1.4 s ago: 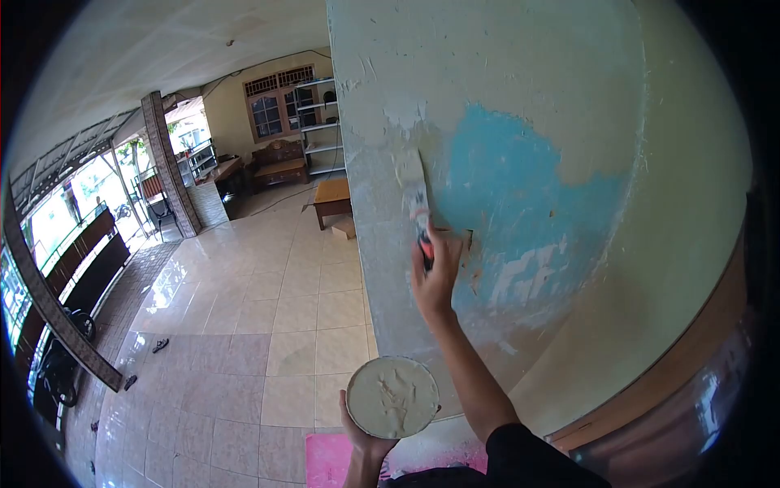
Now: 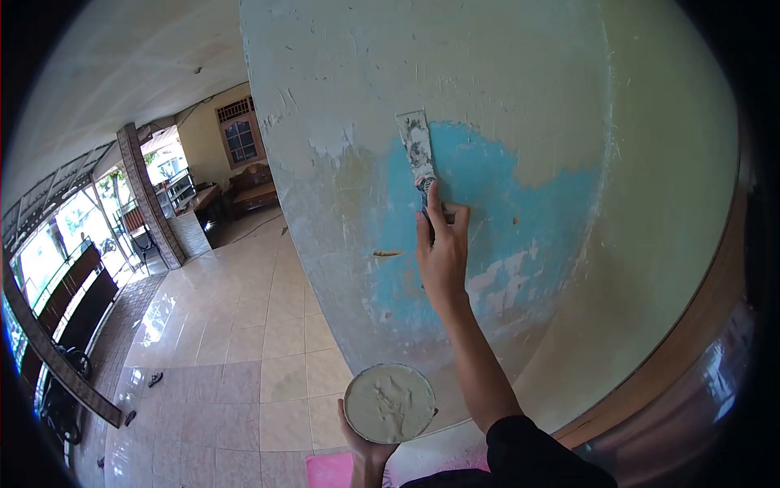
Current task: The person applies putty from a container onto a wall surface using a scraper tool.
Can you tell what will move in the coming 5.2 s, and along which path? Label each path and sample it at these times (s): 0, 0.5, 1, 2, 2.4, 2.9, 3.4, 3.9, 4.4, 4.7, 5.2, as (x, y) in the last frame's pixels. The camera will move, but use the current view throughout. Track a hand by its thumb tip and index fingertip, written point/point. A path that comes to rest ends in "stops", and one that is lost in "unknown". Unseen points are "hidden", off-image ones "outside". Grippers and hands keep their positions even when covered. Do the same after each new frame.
round container of putty: (390, 404) (391, 407) (391, 405) (398, 403) (397, 403) (392, 404) (399, 403) (418, 405) (406, 407) (403, 406) (399, 405)
scraper with red and black handle: (425, 181) (428, 224) (436, 221) (441, 181) (431, 220) (429, 254) (467, 372) (481, 412) (465, 413) (470, 401) (456, 373)
left hand: (338, 402)/(375, 382) (338, 405)/(376, 385) (340, 405)/(375, 383) (346, 402)/(384, 381) (344, 403)/(382, 381) (341, 404)/(378, 382) (344, 398)/(384, 378) (366, 396)/(406, 378) (353, 401)/(394, 381) (348, 402)/(387, 381) (346, 401)/(387, 379)
right hand: (420, 218)/(431, 183) (424, 254)/(439, 223) (435, 254)/(448, 221) (437, 217)/(453, 185) (426, 254)/(440, 226) (425, 284)/(437, 257) (501, 387)/(487, 366) (513, 421)/(498, 401) (501, 415)/(483, 399) (502, 405)/(483, 397) (471, 389)/(468, 375)

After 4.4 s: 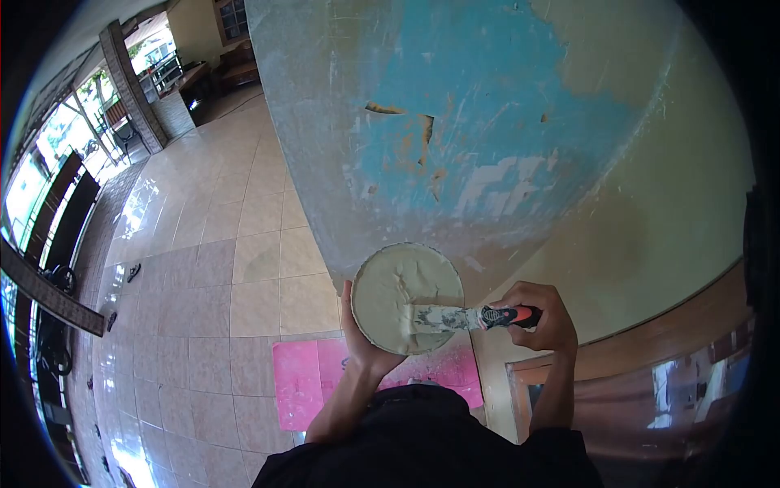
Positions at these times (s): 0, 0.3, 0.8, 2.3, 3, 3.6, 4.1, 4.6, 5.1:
round container of putty: (407, 299) (402, 297) (399, 296) (384, 296) stops
scraper with red and black handle: (473, 318) (479, 304) (474, 268) (437, 78) (419, 46) (420, 74) (407, 65) (408, 76) (464, 95)
left hand: (345, 285)/(395, 265) (338, 286)/(387, 264) (337, 285)/(388, 261) (325, 292)/(370, 267) stops
right hand: (512, 329)/(496, 305) (512, 318)/(493, 303) (488, 291)/(486, 273) (426, 111)/(447, 85) (410, 87)/(427, 52) (410, 112)/(428, 79) (395, 102)/(414, 65) (402, 114)/(414, 80) (467, 130)/(470, 108)

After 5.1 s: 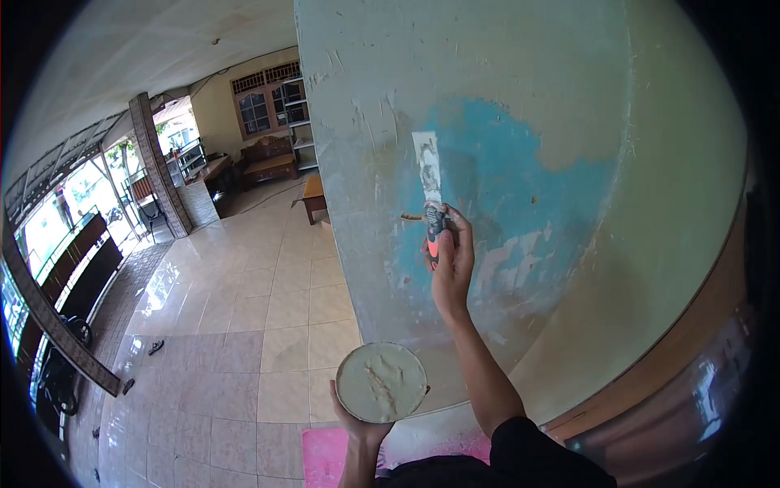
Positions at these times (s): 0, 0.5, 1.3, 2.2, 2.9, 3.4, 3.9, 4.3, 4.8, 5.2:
round container of putty: (381, 383) (382, 383) (382, 382) hidden (384, 384) (395, 385) (408, 387) (426, 391) (429, 387) (429, 380)
scraper with red and black handle: (433, 200) (431, 176) (399, 162) (414, 227) (420, 205) (450, 276) (482, 379) (515, 385) (504, 387) (503, 377)
right hand: (438, 231)/(440, 211) (439, 203)/(452, 187) (404, 202)/(416, 174) (414, 259)/(425, 237) (418, 242)/(431, 220) (455, 308)/(462, 291) (504, 385)/(509, 369) (536, 386)/(535, 370) (521, 388)/(520, 373) (522, 379)/(518, 364)

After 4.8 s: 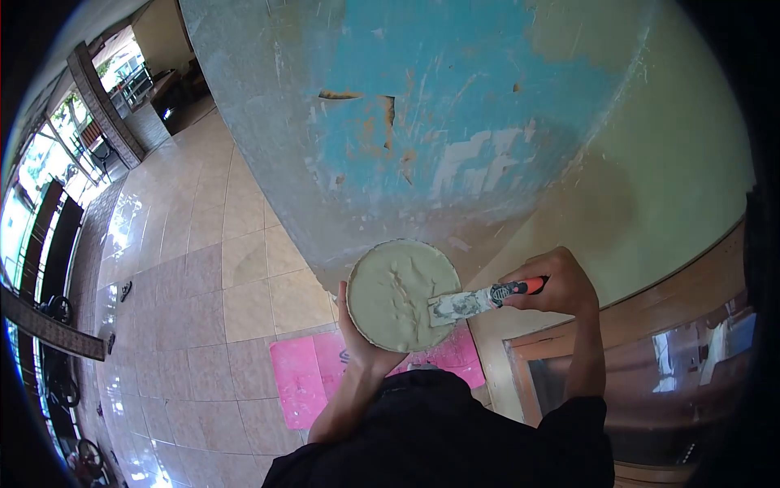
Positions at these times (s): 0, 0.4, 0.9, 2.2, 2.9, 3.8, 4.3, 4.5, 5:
round container of putty: (403, 296) (404, 288) (398, 276) (365, 285) (364, 289) (363, 293) stops
scraper with red and black handle: (487, 299) (486, 286) (478, 274) (448, 40) (443, 67) (427, 30) (429, 23) (426, 65) (432, 56)
left hand: (340, 284)/(390, 261) (340, 277)/(389, 255) (335, 266)/(383, 245) (305, 281)/(350, 252) (304, 287)/(347, 259) (303, 293)/(344, 264) unknown
right hand: (507, 302)/(505, 284) (507, 292)/(503, 274) (492, 290)/(490, 274) (444, 80)/(471, 66) (433, 103)/(457, 73) (419, 76)/(442, 38) (421, 66)/(442, 28) (418, 109)/(439, 72) (423, 100)/(444, 63)

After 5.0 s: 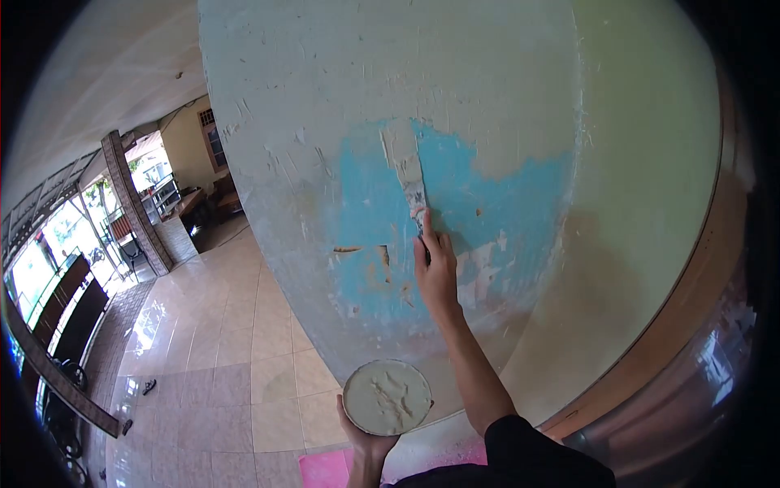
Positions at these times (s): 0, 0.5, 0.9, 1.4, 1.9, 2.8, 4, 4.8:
scraper with red and black handle: (418, 205) (397, 199) (409, 176) (425, 199) (431, 212) (414, 191) (403, 230) (430, 219)
right hand: (417, 241)/(427, 209) (396, 235)/(406, 201) (407, 218)/(419, 180) (421, 236)/(435, 201) (428, 247)/(440, 216) (413, 227)/(423, 193) (404, 263)/(412, 231) (426, 254)/(438, 220)

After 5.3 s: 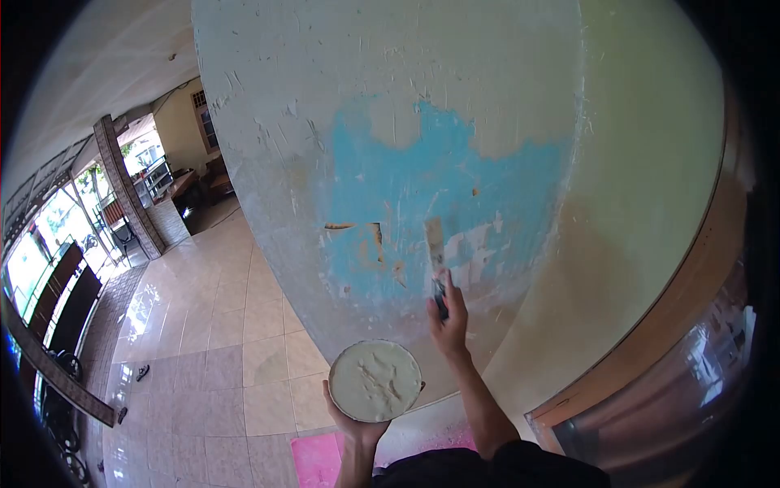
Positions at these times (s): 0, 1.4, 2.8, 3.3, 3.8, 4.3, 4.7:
round container of putty: (375, 381) (394, 374) (369, 357) (366, 363) (356, 369) (348, 374) (353, 376)
scraper with red and black handle: (438, 271) (430, 377) (424, 325) (417, 228) (371, 174) (380, 212) (387, 199)
left hand: (324, 382)/(362, 357) (341, 368)/(384, 350) (314, 357)/(355, 333) (314, 364)/(354, 338) unknown
right hand: (430, 300)/(445, 271) (455, 368)/(452, 366) (450, 338)/(438, 337) (428, 259)/(442, 234) (368, 208)/(384, 189) (377, 245)/(393, 229) (393, 231)/(392, 216)

